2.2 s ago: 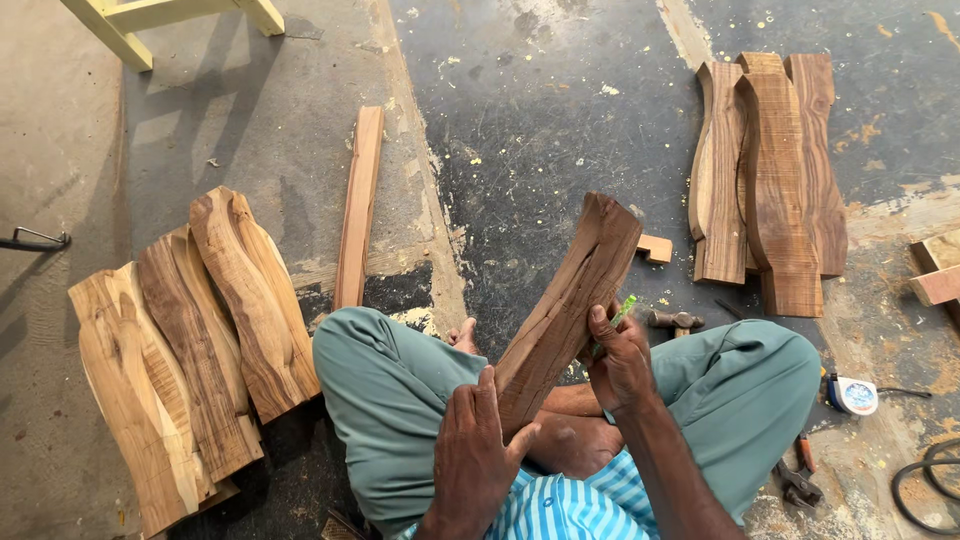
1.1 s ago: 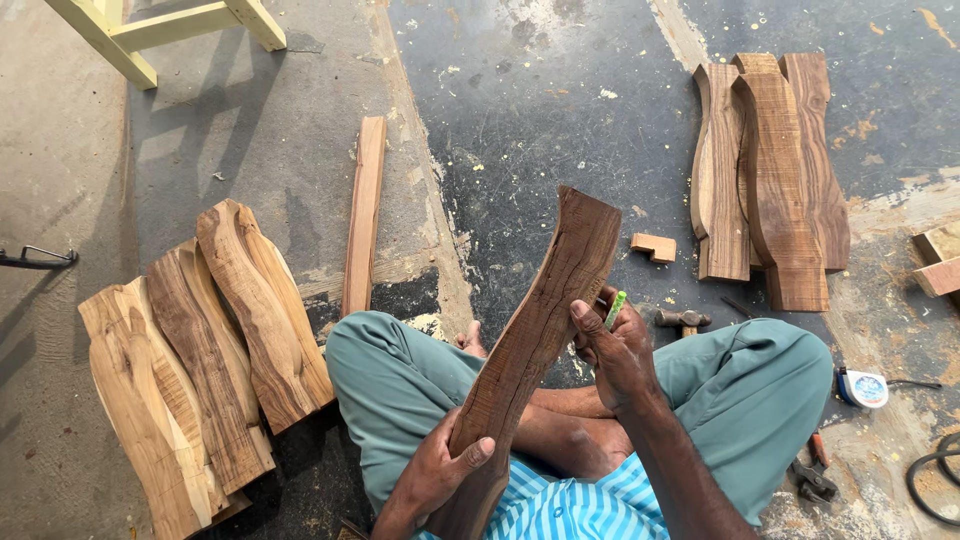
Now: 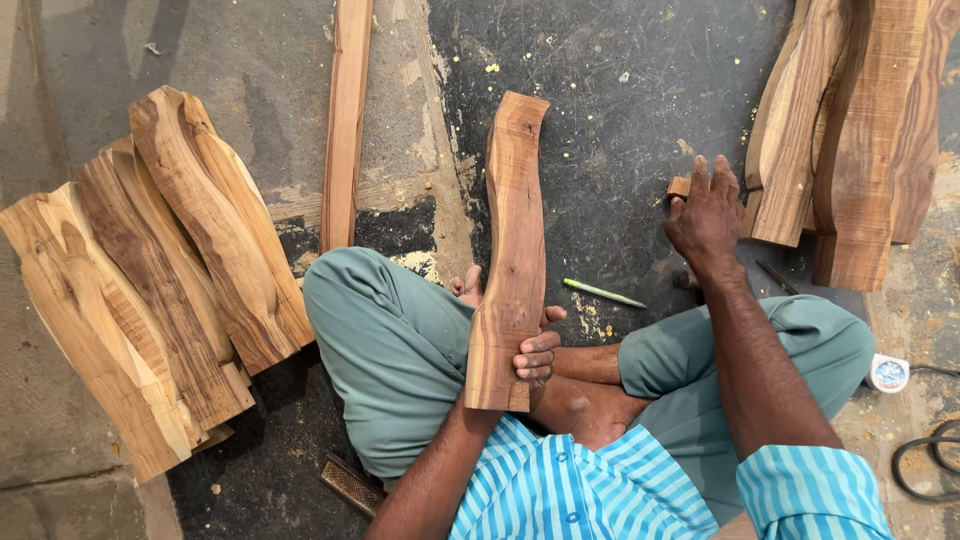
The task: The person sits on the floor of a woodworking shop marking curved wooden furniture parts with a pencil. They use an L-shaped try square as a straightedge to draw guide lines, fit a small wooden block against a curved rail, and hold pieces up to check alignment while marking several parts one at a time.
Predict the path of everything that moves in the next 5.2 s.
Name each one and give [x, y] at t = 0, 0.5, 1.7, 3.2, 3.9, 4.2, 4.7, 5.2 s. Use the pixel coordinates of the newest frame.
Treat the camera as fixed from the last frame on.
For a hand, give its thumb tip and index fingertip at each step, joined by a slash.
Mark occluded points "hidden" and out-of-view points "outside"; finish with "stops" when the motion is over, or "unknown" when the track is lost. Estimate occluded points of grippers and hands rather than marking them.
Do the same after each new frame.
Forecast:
dark curved wooden leg: [514, 252] [514, 249] [540, 237] [564, 223] [562, 219] [561, 226] [584, 265] [594, 273]
small L-shaped wooden block: [681, 187] [678, 212] [635, 278] [567, 350] [565, 323] [569, 385] [656, 308] [625, 322]
left hand: [488, 291]/[560, 316] [474, 279]/[565, 308] [521, 293]/[571, 304] [539, 270]/[584, 289] [535, 271]/[582, 285] [537, 268]/[579, 285] [561, 309]/[613, 334] [585, 252]/[558, 237]
right hand: [668, 197]/[691, 156] [667, 212]/[676, 191] [632, 269]/[617, 250] [532, 375]/[554, 351] [545, 349]/[564, 324] [539, 375]/[557, 350] [627, 321]/[638, 296] [602, 333]/[609, 310]

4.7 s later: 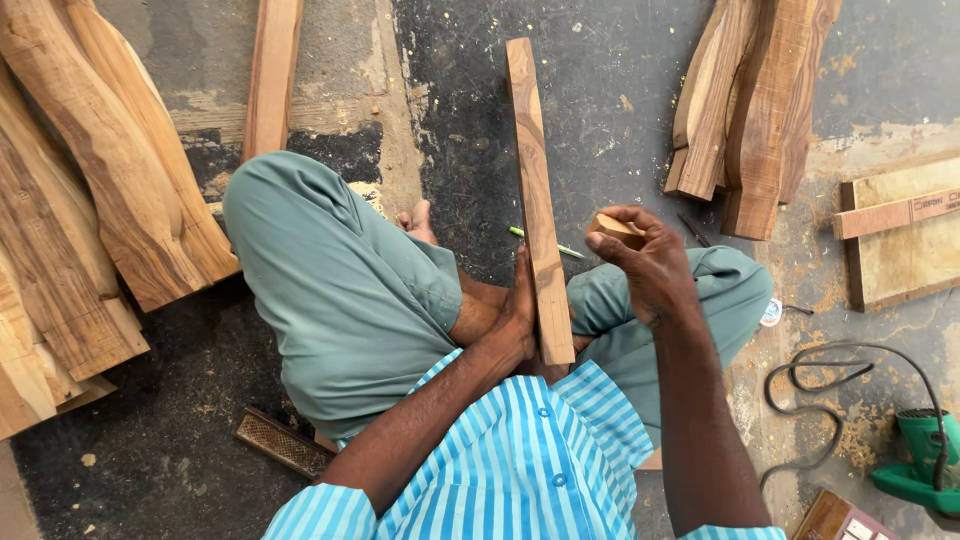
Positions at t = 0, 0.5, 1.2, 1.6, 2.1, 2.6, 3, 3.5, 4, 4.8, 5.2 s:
dark curved wooden leg: [537, 202] [552, 205] [546, 217] [544, 214] [546, 212] [546, 217] [548, 220] [548, 222] [544, 186] [555, 249] [558, 232]
small L-shaped wooden block: [617, 229] [592, 237] [564, 57] [559, 65] [548, 63] [548, 45] [555, 74] [633, 135] [666, 147] [639, 149] [617, 151]
left hand: [515, 245]/[560, 273] [542, 187]/[509, 178] [572, 173]/[517, 128] [565, 171]/[520, 134] [565, 167]/[520, 128] [563, 182]/[517, 132] [564, 168]/[524, 124] [565, 176]/[512, 125] [580, 192]/[509, 114] [579, 201]/[529, 147] [580, 174]/[529, 127]
right hand: [590, 242]/[598, 221] [561, 261]/[563, 244] [525, 118]/[539, 100] [515, 114]/[531, 92] [514, 113]/[534, 91] [516, 105]/[533, 87] [514, 111]/[532, 85] [595, 150]/[620, 131] [556, 294]/[553, 240] [629, 168]/[650, 133] [607, 166]/[614, 158]

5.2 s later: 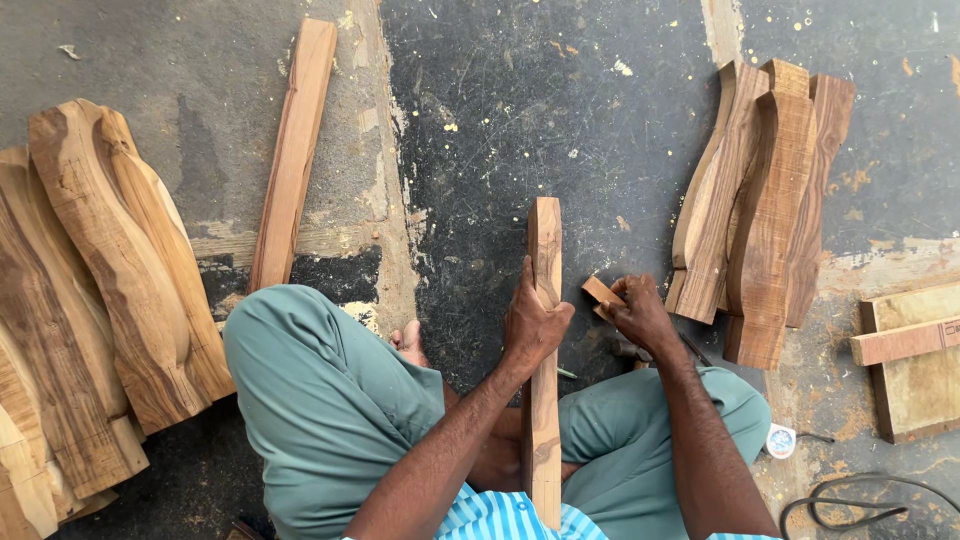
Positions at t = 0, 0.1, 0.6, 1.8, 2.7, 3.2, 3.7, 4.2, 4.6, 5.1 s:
dark curved wooden leg: [545, 363] [543, 363] [545, 366] [539, 365] [466, 347] [16, 389] outside [27, 366] stops
light curved wooden leg: [714, 192] [714, 192] [714, 192] [714, 192] [714, 192] [714, 192] [714, 192] [714, 192] [696, 184] [552, 255]
small L-shaped wooden block: [602, 294] [594, 295] [558, 237] [544, 244] [614, 259] stops
left hand: [568, 307]/[520, 254] [568, 308]/[520, 256] [566, 308]/[521, 255] [560, 305]/[518, 254] [466, 289]/[419, 252] [57, 329]/outside [45, 340]/outside [161, 318]/[121, 291] [368, 346]/[351, 304] [509, 338]/[515, 326]
right hand: [599, 293]/[607, 283] [597, 287]/[604, 275] [561, 244]/[559, 224] [547, 237]/[542, 222] [483, 395]/[508, 333] [364, 406]/[357, 363] [523, 347]/[526, 324] [679, 330]/[710, 316] [653, 288]/[726, 284] [558, 399]/[612, 363]

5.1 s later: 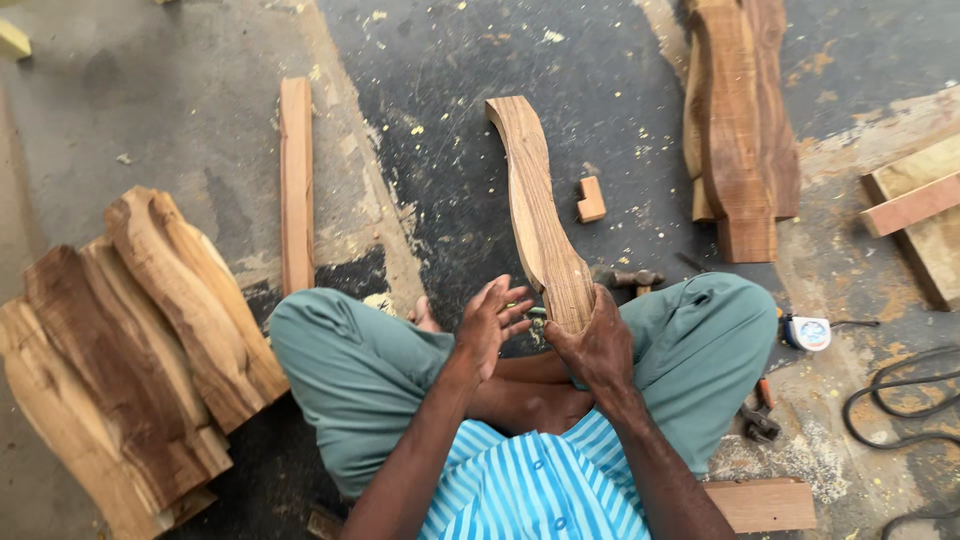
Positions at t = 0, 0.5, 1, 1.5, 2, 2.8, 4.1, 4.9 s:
light curved wooden leg: [540, 218] [469, 251] [512, 238] [512, 234] [498, 230] [512, 236] [517, 244] [531, 209]
metal try square: [326, 523] [326, 523] [326, 523] [326, 523] [342, 536] [300, 357] [637, 271] [538, 286]
left hand: [496, 283]/[508, 278] [494, 298]/[493, 293] [511, 300]/[516, 295] [317, 422]/[307, 416] [383, 531]/outside [426, 462]/[424, 416] [520, 307]/[528, 311] [514, 290]/[526, 311]
right hand: [552, 325]/[597, 284] [528, 364]/[540, 322] [564, 336]/[523, 332] [541, 376]/[520, 333] [538, 339]/[521, 342] [551, 327]/[533, 335] [696, 355]/[714, 323] [559, 352]/[565, 331]

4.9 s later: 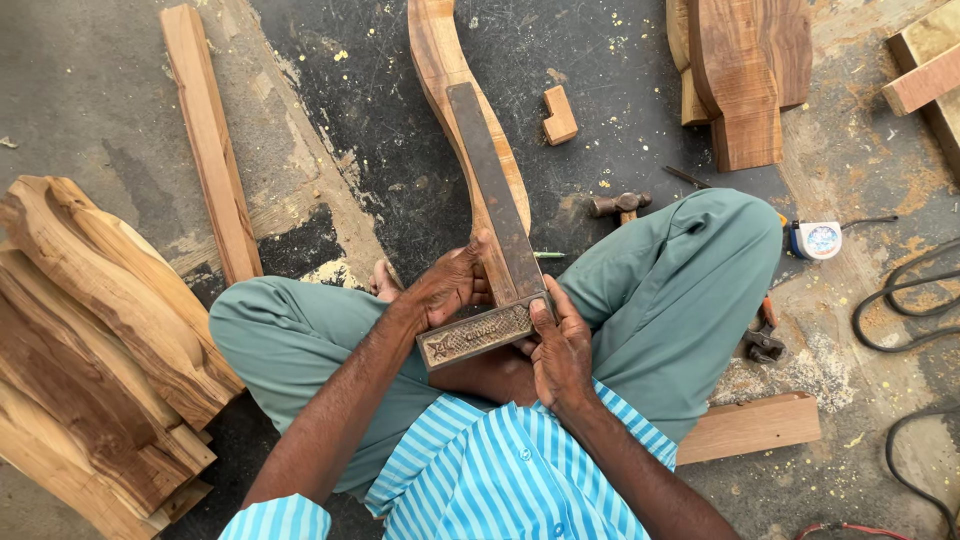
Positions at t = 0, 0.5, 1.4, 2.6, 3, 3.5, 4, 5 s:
metal try square: [502, 233] [492, 201] [487, 192] [483, 189] [480, 189] [486, 185] [477, 187] [473, 190]
left hand: [478, 240]/[499, 257] [482, 229]/[489, 236] [496, 236]/[491, 237] [495, 230]/[496, 235] [493, 231]/[494, 233] [496, 228]/[490, 237] [502, 236]/[495, 232] [505, 244]/[494, 241]
right hand: [535, 305]/[542, 277] [511, 295]/[523, 262] [520, 289]/[524, 260] [508, 286]/[521, 246] [503, 281]/[517, 241] [501, 296]/[524, 248] [496, 286]/[515, 242] [537, 284]/[535, 261]

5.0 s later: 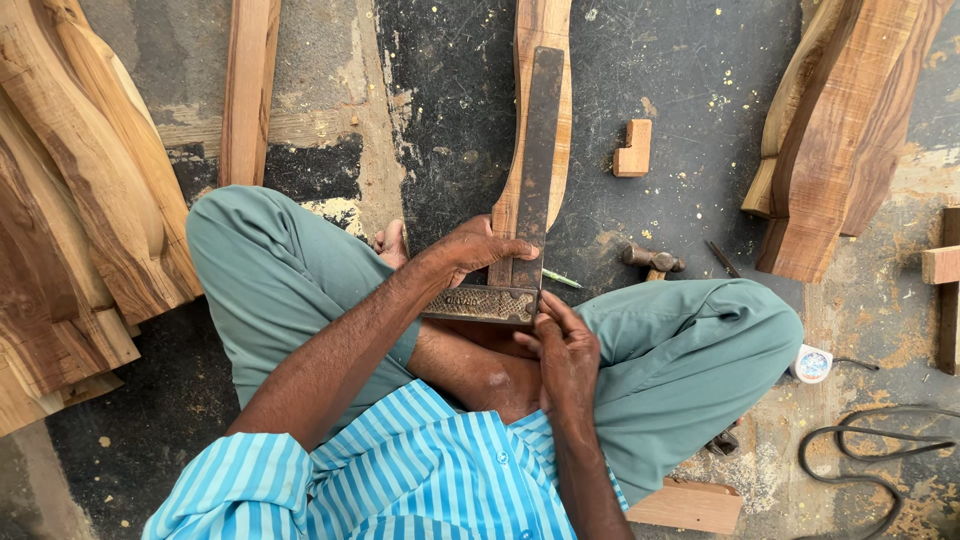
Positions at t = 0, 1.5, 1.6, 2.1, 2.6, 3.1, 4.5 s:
light curved wooden leg: [538, 135] [528, 139] [529, 138] [526, 140] [530, 127] [508, 78] [498, 127]
green pen: [559, 278] [562, 305] [562, 306] [550, 302] [541, 294] [607, 222] [563, 243]
small L-shaped wooden block: [633, 148] [633, 148] [633, 148] [633, 148] [633, 148] [633, 148] [487, 281]
metal try square: [534, 195] [522, 194] [522, 193] [521, 191] [522, 189] [564, 161] [552, 153]
left hand: [532, 255]/[516, 244] [515, 249]/[503, 240] [514, 249]/[504, 239] [514, 250]/[506, 243] [517, 240]/[508, 234] [461, 151]/[461, 172] [456, 205]/[481, 230]
right hand: [551, 310]/[556, 285] [546, 301]/[553, 287] [545, 300]/[552, 286] [532, 306]/[540, 293] [527, 298]/[523, 302] [568, 228]/[563, 229] [451, 274]/[486, 251]

